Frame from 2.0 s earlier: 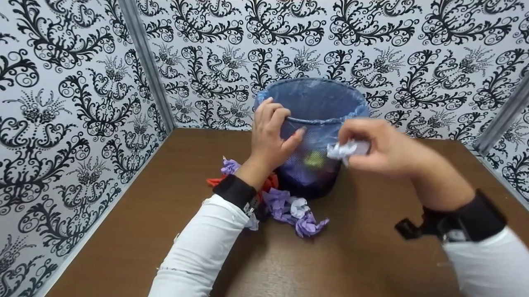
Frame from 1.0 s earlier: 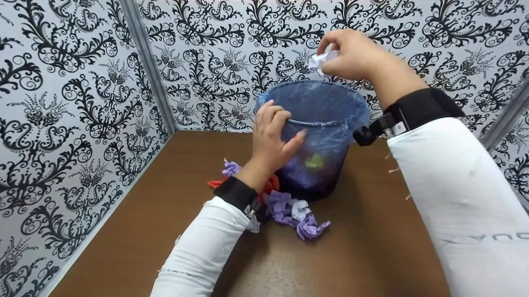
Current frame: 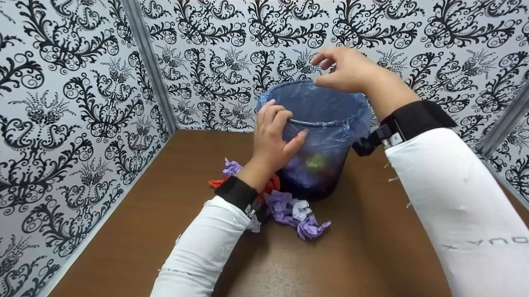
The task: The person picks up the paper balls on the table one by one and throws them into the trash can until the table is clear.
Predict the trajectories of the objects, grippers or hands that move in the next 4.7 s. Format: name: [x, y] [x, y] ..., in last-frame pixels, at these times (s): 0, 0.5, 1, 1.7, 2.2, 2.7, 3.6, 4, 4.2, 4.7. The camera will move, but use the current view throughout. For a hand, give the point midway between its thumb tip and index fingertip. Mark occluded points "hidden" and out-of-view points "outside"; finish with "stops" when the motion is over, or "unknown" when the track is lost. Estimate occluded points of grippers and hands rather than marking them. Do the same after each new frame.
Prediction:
right hand: [314, 75] [314, 105] [313, 196] [309, 232] [317, 236] [320, 233] [324, 230] [327, 229] stops

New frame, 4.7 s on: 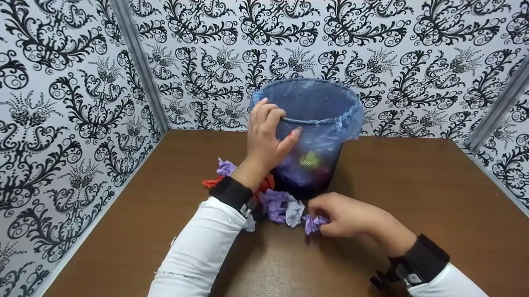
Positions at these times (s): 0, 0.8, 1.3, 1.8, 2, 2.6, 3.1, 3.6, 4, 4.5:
purple crumpled paper ball: [314, 224] [323, 176] [329, 73] [316, 63] [308, 70] hidden hidden hidden hidden hidden
right hand: [322, 226] [333, 181] [334, 72] [320, 60] [312, 67] [297, 85] [305, 100] [298, 180] [292, 206] [292, 209]

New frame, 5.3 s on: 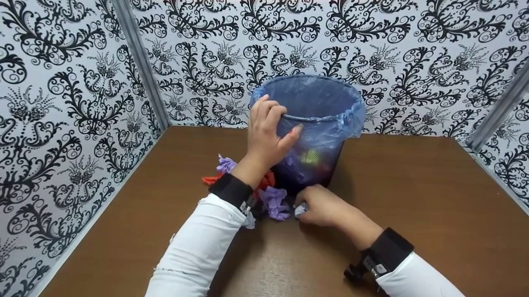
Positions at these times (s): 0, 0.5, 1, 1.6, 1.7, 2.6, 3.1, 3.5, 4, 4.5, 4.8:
white crumpled paper ball: [301, 210] [301, 207] [303, 205] [320, 176] [323, 168] [314, 82] [313, 87] hidden hidden hidden hidden
right hand: [303, 216] [301, 214] [304, 210] [320, 184] [323, 176] [313, 89] [311, 95] [306, 96] [299, 111] [286, 185] [277, 208]

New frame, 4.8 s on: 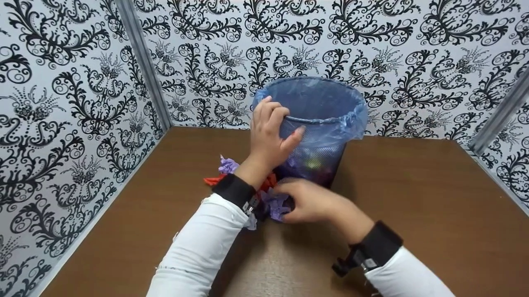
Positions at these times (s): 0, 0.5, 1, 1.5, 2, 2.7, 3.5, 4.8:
purple crumpled paper ball: [276, 205] [276, 209] [277, 213] [279, 215] [282, 217] [288, 211] [309, 182] [319, 66]
right hand: [278, 210] [278, 215] [283, 221] [279, 219] [288, 220] [294, 212] [313, 183] [326, 73]

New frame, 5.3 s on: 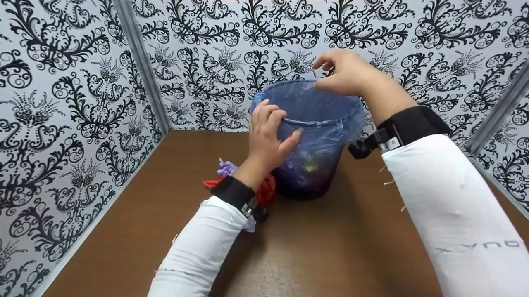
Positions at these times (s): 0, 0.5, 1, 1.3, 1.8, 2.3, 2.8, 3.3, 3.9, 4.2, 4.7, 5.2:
left hand: [294, 126] [294, 126] [294, 126] [294, 126] [294, 127] [294, 128] [270, 144] [230, 195] [224, 218] stops
right hand: [316, 79] [303, 96] [316, 130] [319, 130] stops

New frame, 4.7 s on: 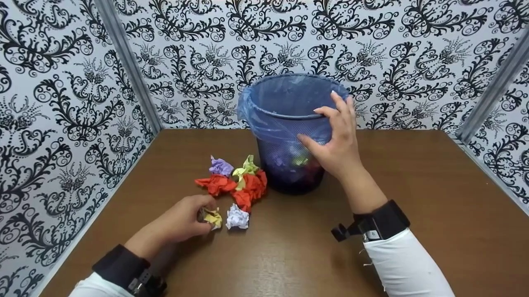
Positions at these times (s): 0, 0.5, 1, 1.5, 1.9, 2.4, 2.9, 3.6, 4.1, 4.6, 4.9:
yellow crumpled paper ball: [212, 218] [212, 216] [212, 170] [231, 95] [259, 68] [279, 70] hidden hidden hidden hidden hidden
left hand: [216, 220] [215, 218] [216, 176] [235, 103] [265, 73] [284, 75] [286, 75] [259, 147] [241, 217] [241, 223] [243, 222]

